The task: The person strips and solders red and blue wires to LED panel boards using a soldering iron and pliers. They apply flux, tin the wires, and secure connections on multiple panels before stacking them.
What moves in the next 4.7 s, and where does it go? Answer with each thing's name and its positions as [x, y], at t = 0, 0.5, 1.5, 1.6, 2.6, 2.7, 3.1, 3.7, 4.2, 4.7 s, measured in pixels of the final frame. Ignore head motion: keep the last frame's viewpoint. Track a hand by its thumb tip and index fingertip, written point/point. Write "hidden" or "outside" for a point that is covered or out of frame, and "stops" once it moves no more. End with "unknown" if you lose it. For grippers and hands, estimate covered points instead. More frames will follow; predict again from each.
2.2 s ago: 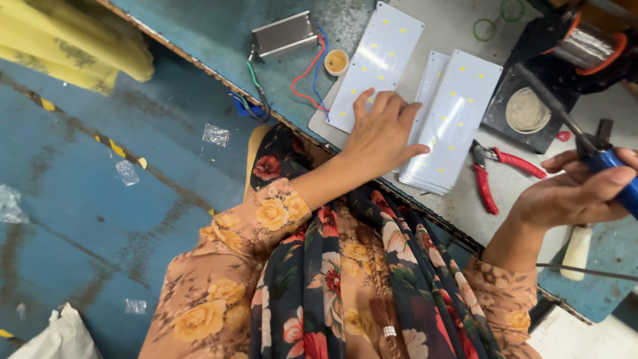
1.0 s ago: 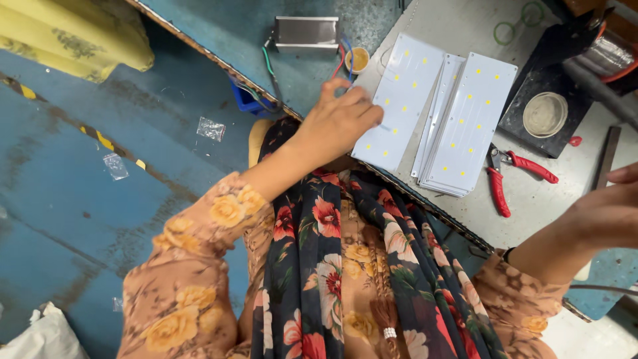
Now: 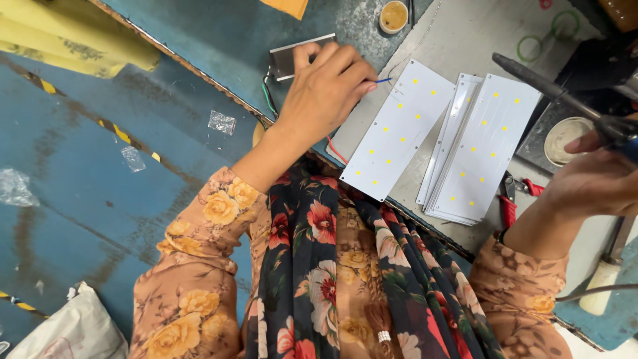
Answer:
blue-handled soldering iron: [613, 130] [601, 126] [596, 104] [582, 106] [508, 167] [506, 167] [497, 166] [483, 161] [480, 162] [474, 162]
left hand: [373, 87]/[369, 78] [393, 76]/[389, 69] [383, 64]/[386, 60] [381, 67]/[384, 63] [385, 87]/[384, 81] [385, 87]/[384, 81] [384, 88]/[381, 84] [384, 85]/[384, 79] [376, 90]/[383, 84] [375, 89]/[381, 87]
right hand: outside/[596, 156] outside/[591, 137] [630, 122]/[603, 100] [624, 125]/[597, 100] [538, 176]/[533, 162] [534, 176]/[530, 164] [509, 176]/[515, 166] [494, 163]/[504, 152] [486, 162]/[499, 155] [480, 169]/[499, 157]

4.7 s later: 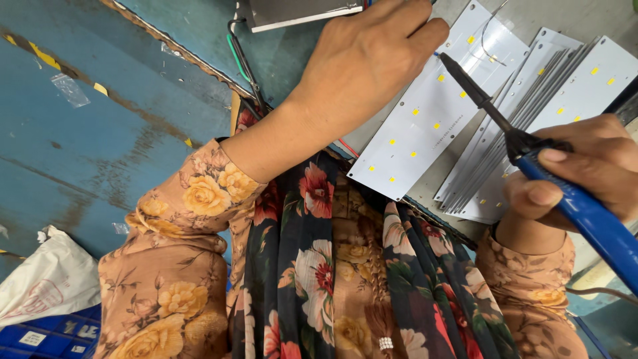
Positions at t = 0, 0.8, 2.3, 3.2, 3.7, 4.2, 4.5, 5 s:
blue-handled soldering iron: [526, 160] [518, 169] outside outside outside [535, 130] [527, 128] [504, 136]
left hand: [408, 44]/[418, 43] [410, 47]/[420, 41] [323, 129]/[325, 127] [356, 130]/[357, 118] [423, 37]/[421, 11] [426, 26]/[430, 11] [429, 24]/[430, 10] [424, 15]/[428, 10]
right hand: [536, 175]/[559, 155] [520, 188]/[560, 170] outside outside outside [544, 144]/[565, 113] [532, 142]/[557, 116] [493, 148]/[529, 127]

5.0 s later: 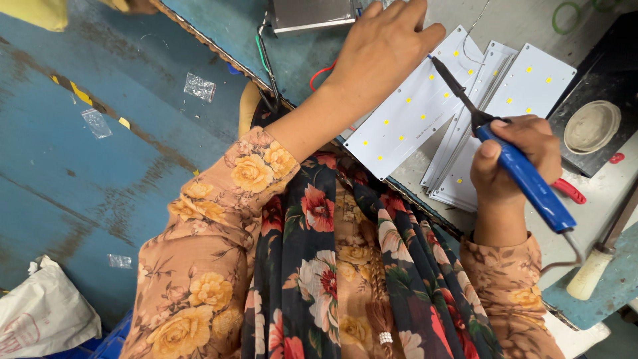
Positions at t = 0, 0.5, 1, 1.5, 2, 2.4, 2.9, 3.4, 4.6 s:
blue-handled soldering iron: [487, 133] [505, 133] [594, 123] [621, 120] [593, 126] [588, 125] [605, 128] [528, 129] [505, 124]
left hand: [420, 44]/[423, 41] [419, 45]/[422, 42] [389, 87]/[395, 68] [346, 123]/[351, 117] [440, 60]/[431, 47] [428, 53]/[426, 49] [437, 35]/[430, 33] [429, 31]/[422, 32] [428, 30]/[422, 30]
right hand: [480, 140]/[507, 127] [506, 149]/[534, 130] [624, 144]/[594, 122] outside/[619, 113] [630, 130]/[598, 126] [623, 129]/[590, 126] outside/[601, 129] [541, 133]/[554, 116] [510, 129]/[527, 116]

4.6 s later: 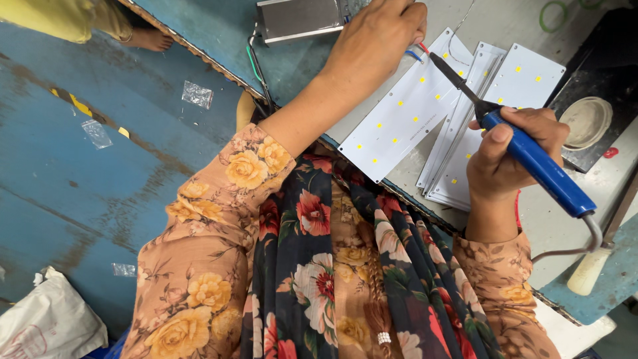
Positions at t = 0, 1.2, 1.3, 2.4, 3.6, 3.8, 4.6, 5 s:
blue-handled soldering iron: [493, 121] [488, 121] [488, 121] [484, 123] [492, 123] [488, 123] [621, 147] [598, 104]
metal LED driver with wires: [299, 18] [299, 18] [299, 18] [299, 18] [299, 18] [299, 18] [299, 18] [266, 14]
left hand: [416, 32]/[410, 32] [413, 36]/[409, 34] [413, 36]/[409, 34] [417, 40]/[411, 38] [416, 41]/[411, 38] [415, 40]/[410, 38] [347, 80]/outside [268, 39]/outside
right hand: [498, 126]/[515, 113] [492, 126]/[513, 113] [490, 127]/[512, 113] [485, 128]/[508, 115] [494, 129]/[514, 114] [492, 127]/[514, 114] outside outside/[596, 180]

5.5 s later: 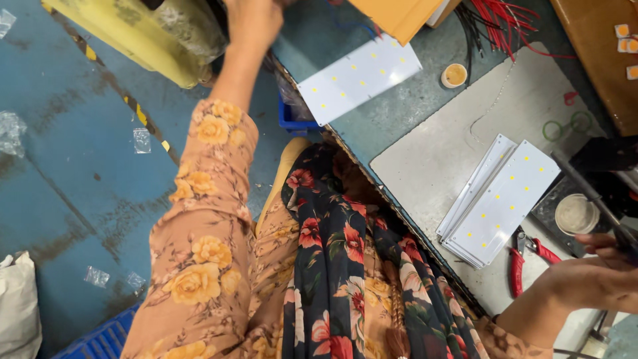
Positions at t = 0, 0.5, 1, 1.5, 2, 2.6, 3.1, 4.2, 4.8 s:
blue-handled soldering iron: [620, 227] outside outside outside outside outside outside stops
white LED panel board: [424, 132] [400, 83] [370, 22] [420, 29] stops
stack of white LED panel boards: [500, 202] [500, 202] [500, 202] [500, 202] [500, 202] [500, 202] [500, 202] [502, 183] [505, 194]
right hand: outside/[595, 276] outside outside/[625, 283] outside outside outside outside [493, 230]/[516, 208] [488, 238]/[533, 218]

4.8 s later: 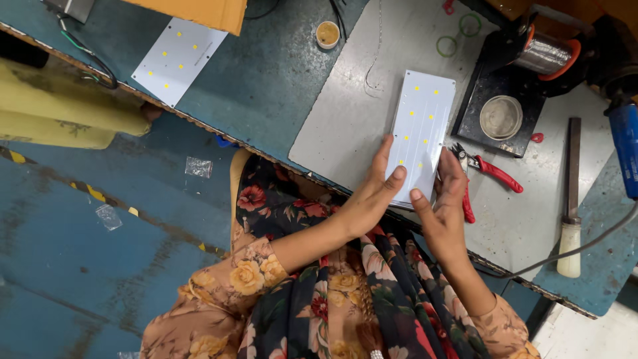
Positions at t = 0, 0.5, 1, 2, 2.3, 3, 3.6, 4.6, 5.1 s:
blue-handled soldering iron: [624, 113] [624, 113] [624, 113] [570, 147] [489, 126] [459, 127] [454, 132] [462, 127] [454, 131]
thin silver solder wire: [368, 72] [368, 72] [368, 72] [386, 91] [386, 96] [385, 95] [384, 98] stops
left hand: [398, 169]/[387, 135] [394, 166]/[385, 130] [376, 154]/[375, 131] [374, 90]/[377, 87] [374, 94]/[375, 93] [375, 95]/[376, 92] [377, 94]/[376, 92] [378, 95]/[377, 93] [376, 97]/[380, 97]
right hand: [417, 189]/[451, 151] [412, 195]/[448, 155] [572, 156]/[602, 155] [590, 149]/[573, 137] [531, 140]/[534, 128] [494, 146]/[498, 129] [490, 158]/[495, 138] [503, 145]/[507, 126] [493, 146]/[498, 131]

